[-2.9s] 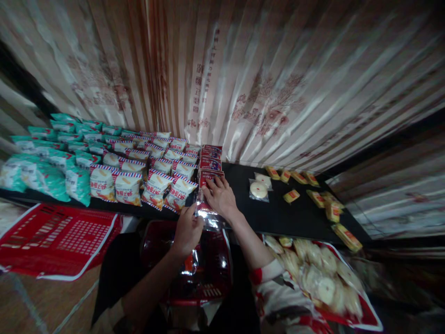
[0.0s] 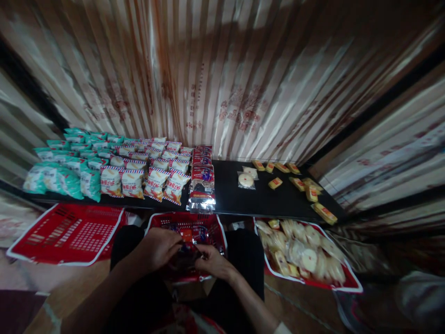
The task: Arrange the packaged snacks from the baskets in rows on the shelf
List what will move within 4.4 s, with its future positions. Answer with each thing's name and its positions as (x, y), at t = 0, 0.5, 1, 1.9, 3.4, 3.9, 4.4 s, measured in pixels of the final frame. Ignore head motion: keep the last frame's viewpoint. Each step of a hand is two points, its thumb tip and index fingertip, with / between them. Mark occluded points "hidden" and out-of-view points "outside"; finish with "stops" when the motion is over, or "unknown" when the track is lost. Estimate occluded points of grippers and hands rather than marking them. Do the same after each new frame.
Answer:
red and silver snack packet: (185, 256) (221, 191) (227, 174) (204, 165) stops
left hand: (179, 245)/(180, 250) (192, 202)/(197, 188) (213, 204)/(221, 196) (213, 186)/(209, 176) (180, 245)/(182, 244) unknown
right hand: (190, 264)/(184, 261) (226, 201)/(221, 204) (231, 174)/(229, 177) (209, 165)/(211, 162) (202, 231)/(199, 231) unknown

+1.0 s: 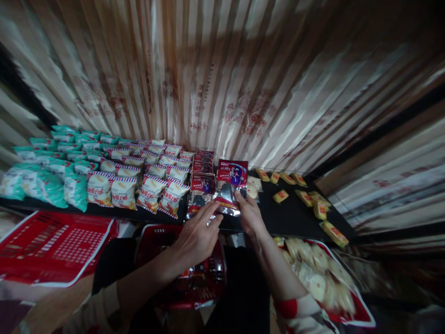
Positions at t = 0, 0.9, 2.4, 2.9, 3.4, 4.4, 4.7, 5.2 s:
red and silver snack packet: (230, 187) (204, 173) stops
red and silver snack packet: hidden hidden hidden hidden (178, 257) (177, 266) (195, 261) (225, 181)
left hand: (215, 228)/(224, 217) (214, 201)/(209, 188) (173, 264)/(176, 263) unknown
right hand: (236, 190)/(233, 192) (210, 175)/(212, 170) (199, 250)/(196, 249) unknown

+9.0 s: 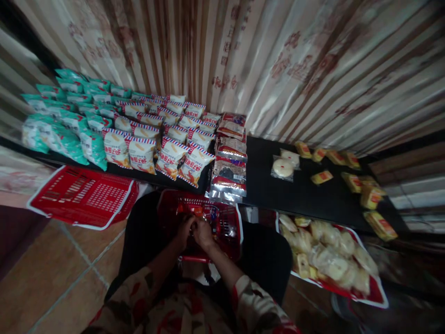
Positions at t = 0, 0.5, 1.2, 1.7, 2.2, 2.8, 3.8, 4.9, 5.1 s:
red and silver snack packet: (191, 228) (183, 229) (240, 231) (258, 173) (239, 128) (233, 129) (234, 126) stops
left hand: (194, 218)/(195, 218) (179, 241)/(180, 236) (231, 279)/(226, 250) (252, 207)/(270, 185) (239, 141)/(241, 144) (233, 134)/(234, 137) (234, 132)/(235, 131) (185, 271)/(190, 264) (189, 261)/(196, 257)
right hand: (195, 225)/(190, 222) (198, 240)/(194, 236) (261, 235)/(257, 222) (285, 159)/(280, 157) (252, 116)/(258, 113) (242, 119)/(245, 118) (238, 118)/(240, 117) (196, 240)/(192, 240) (200, 248)/(195, 246)

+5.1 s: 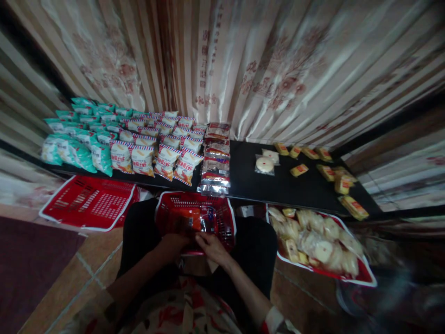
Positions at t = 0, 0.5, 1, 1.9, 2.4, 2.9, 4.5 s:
red and silver snack packet: (191, 241) (208, 225) (234, 149) (221, 135) (219, 133) (221, 131) (219, 138)
left hand: (187, 250)/(193, 247) (209, 209)/(223, 200) (232, 177)/(237, 160) (216, 151)/(222, 147) (217, 154)/(223, 149) (214, 134)/(216, 132) (192, 230)/(195, 231)
right hand: (196, 237)/(192, 237) (217, 220)/(215, 229) (240, 146)/(237, 152) (228, 141)/(227, 141) (215, 134)/(217, 129) (228, 128)/(228, 128) (198, 228)/(196, 229)

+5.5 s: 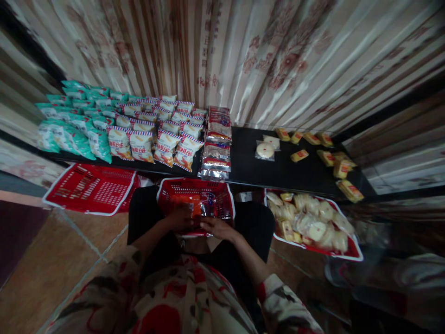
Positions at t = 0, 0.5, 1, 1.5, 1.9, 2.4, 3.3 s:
red and silver snack packet: (196, 221) (198, 217) (200, 216) (202, 206) (216, 201) (229, 148) (219, 134)
right hand: (201, 223)/(199, 220) (206, 217)/(203, 215) (210, 205)/(203, 212) (216, 210)/(209, 206) (228, 199)/(224, 191) (239, 134)/(240, 131) (221, 129)/(227, 125)

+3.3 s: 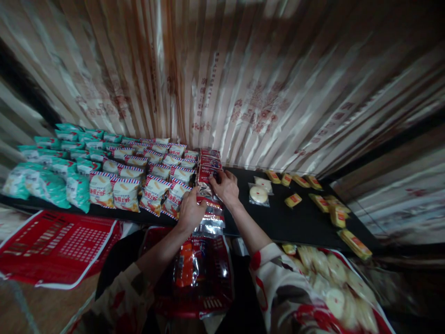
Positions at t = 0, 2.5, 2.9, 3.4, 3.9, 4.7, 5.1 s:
red and silver snack packet: hidden hidden (173, 282) (183, 297) (230, 259) (214, 197) (211, 195)
left hand: (202, 201)/(200, 190) (186, 295)/(185, 293) (173, 323)/(178, 320) (182, 280)/(189, 276) (205, 291)/(202, 253) (209, 210)/(213, 204) (205, 206)/(208, 200)

